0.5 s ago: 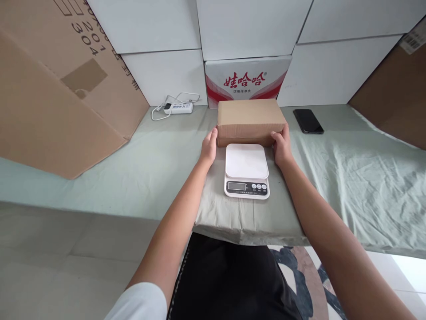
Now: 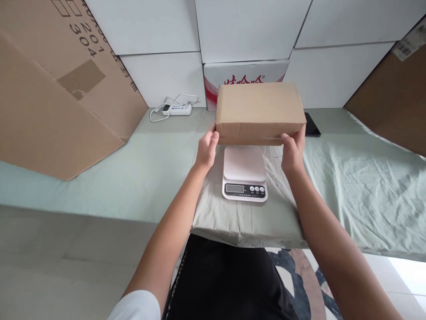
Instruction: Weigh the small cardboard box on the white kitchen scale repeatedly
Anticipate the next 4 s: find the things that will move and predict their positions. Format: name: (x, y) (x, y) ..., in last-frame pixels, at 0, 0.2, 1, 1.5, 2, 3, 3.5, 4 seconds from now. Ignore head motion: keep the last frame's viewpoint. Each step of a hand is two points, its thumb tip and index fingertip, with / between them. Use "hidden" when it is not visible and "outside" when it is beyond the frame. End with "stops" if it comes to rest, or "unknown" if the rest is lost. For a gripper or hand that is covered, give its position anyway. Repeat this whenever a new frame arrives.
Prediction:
small brown cardboard box: (260, 113) (267, 130) (258, 146) (258, 145) (271, 101) (248, 123) stops
left hand: (216, 131)/(224, 121) (212, 161)/(221, 140) (208, 169)/(217, 150) (204, 168)/(213, 149) (206, 128)/(218, 118) (211, 128)/(219, 127) (203, 125)/(211, 125) (214, 129)/(221, 129)
right hand: (281, 135)/(290, 110) (287, 166)/(306, 130) (277, 180)/(293, 146) (294, 174)/(314, 143) unknown

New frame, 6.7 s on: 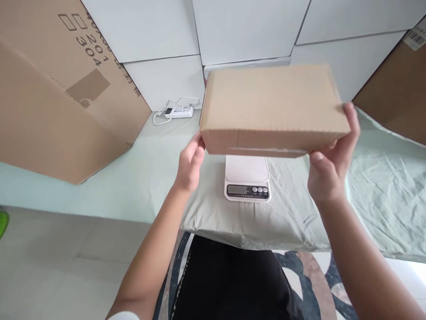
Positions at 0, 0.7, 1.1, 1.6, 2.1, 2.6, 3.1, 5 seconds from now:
small brown cardboard box: (272, 111) (252, 121) (250, 123) (250, 124) (249, 124) (256, 114) (259, 131) (267, 101)
left hand: (201, 146)/(214, 128) (219, 132)/(223, 128) (219, 132)/(223, 129) (216, 131)/(219, 128) (219, 131)/(223, 131) (220, 132)/(222, 122) (208, 167)/(217, 149) (207, 129)/(218, 123)
right hand: (307, 156)/(337, 105) (270, 135)/(284, 112) (267, 136)/(280, 115) (276, 133)/(288, 114) (268, 137)/(281, 114) (277, 133)/(296, 101) (282, 172)/(314, 130) (293, 132)/(318, 93)

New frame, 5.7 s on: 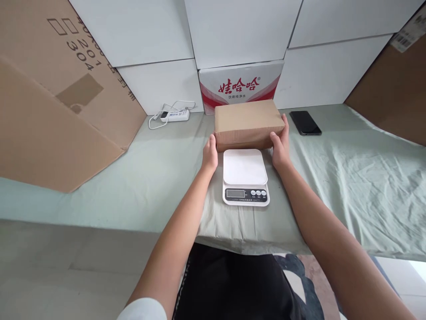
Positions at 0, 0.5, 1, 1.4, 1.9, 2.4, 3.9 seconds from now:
small brown cardboard box: (248, 124) (249, 126) (250, 123) (257, 119) (258, 146) (255, 147) (247, 123)
left hand: (210, 132)/(221, 131) (204, 130)/(214, 130) (207, 131)/(221, 129) (199, 139)/(214, 130) (204, 168)/(216, 158) (202, 166)/(214, 156) (207, 129)/(217, 128)
right hand: (268, 135)/(279, 114) (271, 137)/(282, 118) (267, 137)/(274, 119) (279, 145)/(299, 110) (285, 170)/(303, 138) (283, 170)/(298, 141) (269, 135)/(280, 113)

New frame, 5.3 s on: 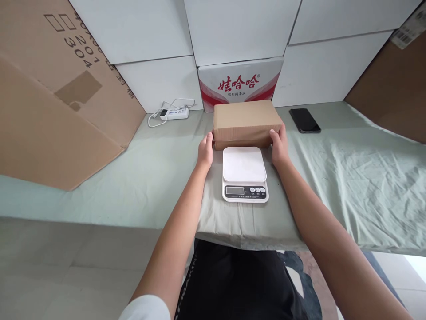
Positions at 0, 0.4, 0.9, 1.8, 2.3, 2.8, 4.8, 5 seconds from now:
small brown cardboard box: (247, 124) (248, 117) (254, 141) (254, 145) (254, 145) (252, 108) (247, 123) (247, 123)
left hand: (209, 129)/(218, 129) (209, 130)/(216, 127) (201, 168)/(212, 152) (203, 169)/(214, 154) (204, 169)/(213, 153) (206, 128)/(215, 120) (214, 133)/(219, 130) (215, 133)/(220, 131)
right hand: (268, 132)/(271, 120) (270, 132)/(275, 112) (283, 165)/(299, 132) (281, 168)/(297, 137) (286, 167)/(298, 137) (283, 123)/(291, 95) (271, 131)/(278, 113) (272, 130)/(278, 113)

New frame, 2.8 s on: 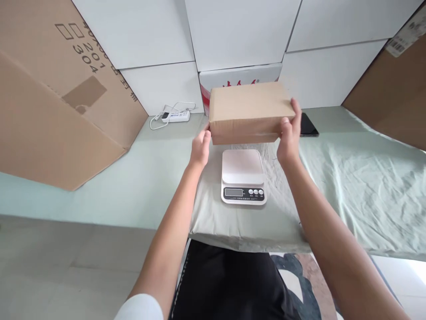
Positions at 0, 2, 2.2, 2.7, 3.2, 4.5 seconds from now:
small brown cardboard box: (250, 113) (246, 127) (246, 127) (246, 127) (256, 125) (257, 148)
left hand: (206, 131)/(215, 123) (213, 136)/(219, 133) (214, 136)/(219, 134) (214, 136)/(220, 134) (200, 148)/(215, 136) (198, 172)/(212, 153)
right hand: (281, 127)/(288, 100) (270, 134)/(276, 117) (270, 134)/(276, 117) (268, 135)/(274, 119) (283, 156)/(303, 117) (291, 176)/(303, 141)

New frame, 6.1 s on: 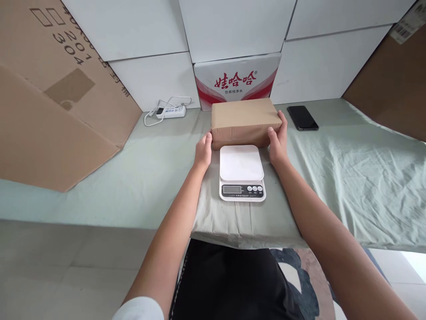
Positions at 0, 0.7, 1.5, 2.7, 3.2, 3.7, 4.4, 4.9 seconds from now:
small brown cardboard box: (245, 123) (245, 122) (245, 122) (248, 112) (253, 141) (253, 143) (254, 142) (250, 112)
left hand: (208, 132)/(217, 130) (209, 131)/(216, 132) (209, 130)/(216, 131) (206, 128)/(215, 124) (199, 175)/(212, 157) (203, 172)/(213, 153) (200, 173)/(212, 153) (204, 128)/(216, 123)
right hand: (267, 131)/(276, 112) (267, 131)/(276, 112) (268, 130)/(272, 116) (271, 130)/(283, 102) (278, 181)/(303, 137) (280, 170)/(298, 135) (284, 171)/(300, 132) (275, 131)/(292, 95)

